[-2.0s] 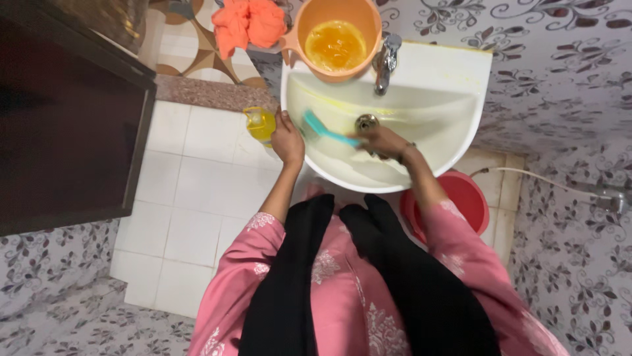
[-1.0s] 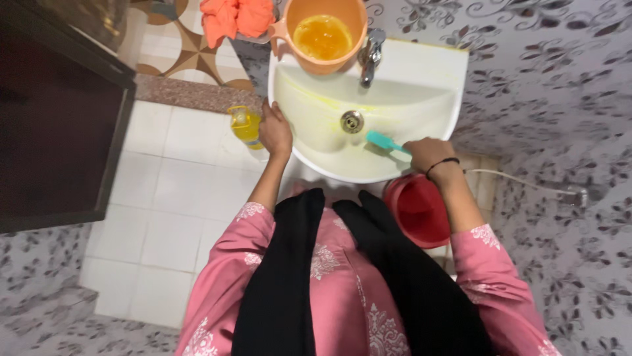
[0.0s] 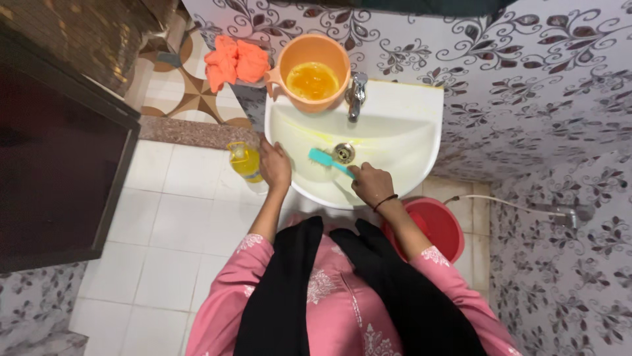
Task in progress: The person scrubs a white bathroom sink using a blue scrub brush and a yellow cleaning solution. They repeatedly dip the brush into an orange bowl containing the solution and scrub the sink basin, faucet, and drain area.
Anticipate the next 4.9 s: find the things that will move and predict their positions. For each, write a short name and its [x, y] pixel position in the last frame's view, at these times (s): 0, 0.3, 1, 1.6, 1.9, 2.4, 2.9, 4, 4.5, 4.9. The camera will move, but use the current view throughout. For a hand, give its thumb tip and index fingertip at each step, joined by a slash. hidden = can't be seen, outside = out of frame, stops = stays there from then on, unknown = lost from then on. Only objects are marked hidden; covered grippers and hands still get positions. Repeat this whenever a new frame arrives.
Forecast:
turquoise scrub brush: [338, 165] [342, 153] [304, 149] [374, 160] [395, 146] [355, 161] [314, 177] [343, 193] [328, 168] [305, 164]
left hand: [278, 146]/[261, 137] [270, 154]/[259, 144] [270, 157]/[256, 148] [267, 157]/[253, 146] [269, 153]/[254, 141] [269, 154]/[254, 145] [264, 153]/[255, 146] [259, 153]/[257, 147] [266, 153]/[256, 147] [266, 154]/[257, 145]
right hand: [358, 182]/[352, 174] [359, 174]/[353, 163] [325, 165]/[318, 153] [389, 169]/[386, 169] [410, 155]/[410, 156] [402, 137]/[399, 134] [344, 183]/[332, 176] [371, 193]/[356, 187] [352, 182]/[340, 172] [327, 182]/[317, 165]

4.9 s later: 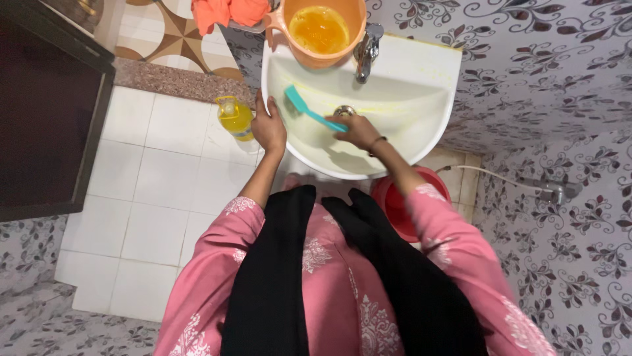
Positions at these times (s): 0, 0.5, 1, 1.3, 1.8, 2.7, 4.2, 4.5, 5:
turquoise scrub brush: [314, 116] [346, 113] [313, 99] [360, 114] [462, 115] [455, 99] [413, 82] [440, 110] [441, 110]
left hand: [272, 100]/[261, 89] [275, 100]/[262, 88] [276, 98]/[263, 88] [278, 99]/[266, 88] [286, 106]/[274, 83] [295, 109]/[271, 79] [287, 108]/[273, 79] stops
right hand: [337, 137]/[327, 117] [361, 138]/[356, 122] [328, 125]/[323, 107] [378, 132]/[369, 120] [470, 148]/[475, 129] [451, 129]/[460, 114] [412, 120]/[419, 100] [429, 148]/[442, 132] [429, 147]/[443, 127]

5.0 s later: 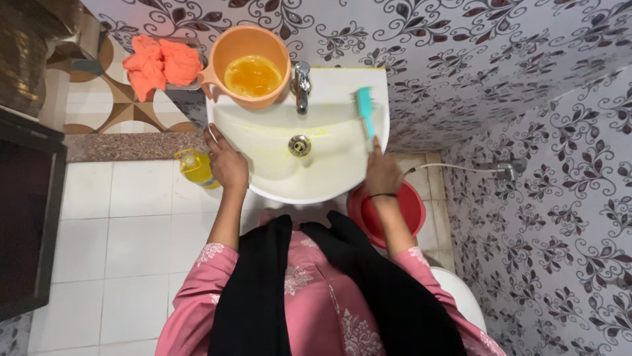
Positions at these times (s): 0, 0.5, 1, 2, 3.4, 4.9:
turquoise scrub brush: [368, 120] [342, 96] [330, 93] [360, 91] [372, 115] [356, 126]
right hand: [368, 153]/[375, 133] [355, 124]/[354, 107] [345, 118]/[343, 101] [387, 90]/[373, 85] [374, 147]/[375, 130] [371, 124]/[375, 123]

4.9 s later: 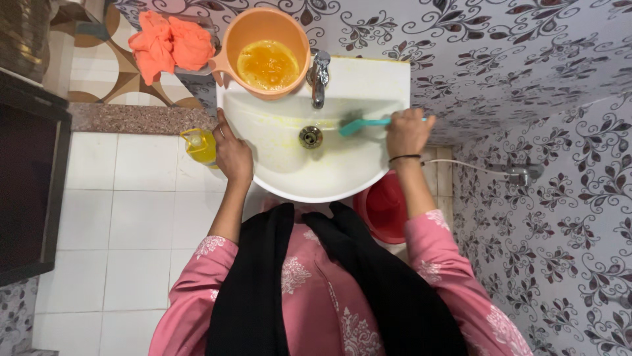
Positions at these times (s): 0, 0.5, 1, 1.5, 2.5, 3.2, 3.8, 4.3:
turquoise scrub brush: [375, 123] [358, 118] [361, 122] [364, 112] [321, 116] [298, 110] [278, 112] [358, 122]
right hand: [392, 122]/[396, 120] [373, 113]/[380, 113] [380, 120]/[389, 117] [371, 110]/[381, 109] [343, 117]/[354, 116] [324, 115]/[334, 110] [298, 117]/[308, 117] [371, 124]/[382, 121]

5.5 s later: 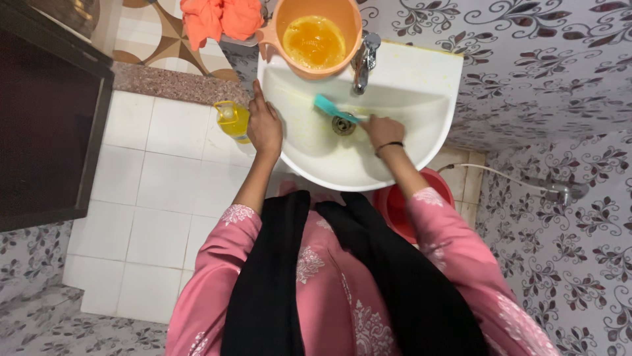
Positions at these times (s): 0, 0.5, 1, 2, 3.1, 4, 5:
turquoise scrub brush: [344, 116] [328, 144] [317, 139] [342, 143] [328, 117] [363, 164] [386, 157]
left hand: [269, 106]/[252, 82] [264, 100]/[253, 84] [264, 99]/[253, 82] [265, 98]/[254, 81] [266, 99]/[255, 81] [266, 96]/[254, 78] [266, 93]/[254, 76]
right hand: [360, 125]/[371, 128] [346, 152]/[345, 151] [346, 156]/[342, 146] [364, 162]/[347, 140] [353, 138]/[336, 119] [405, 171]/[381, 160] [428, 154]/[399, 149]

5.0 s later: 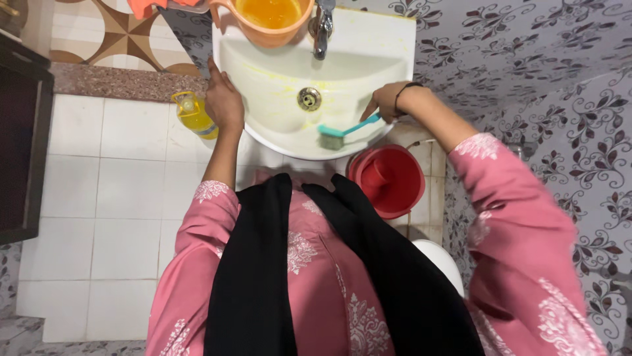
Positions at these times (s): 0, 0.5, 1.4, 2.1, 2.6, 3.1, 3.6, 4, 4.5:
turquoise scrub brush: [354, 129] [363, 97] [310, 100] [270, 97] [258, 95] [275, 120] [307, 132] [330, 138] [336, 138]
left hand: [225, 73]/[209, 56] [225, 76]/[208, 59] [227, 81]/[210, 63] [228, 85]/[212, 64] [219, 85]/[210, 61] [217, 87]/[206, 63] [228, 93]/[204, 62] [234, 100]/[207, 62] [235, 103]/[207, 64]
right hand: [393, 120]/[366, 120] [379, 106]/[377, 106] [322, 120]/[318, 109] [284, 119]/[281, 103] [278, 115]/[273, 99] [296, 134]/[289, 120] [326, 141]/[318, 133] [349, 138]/[344, 131] [359, 142]/[355, 136]

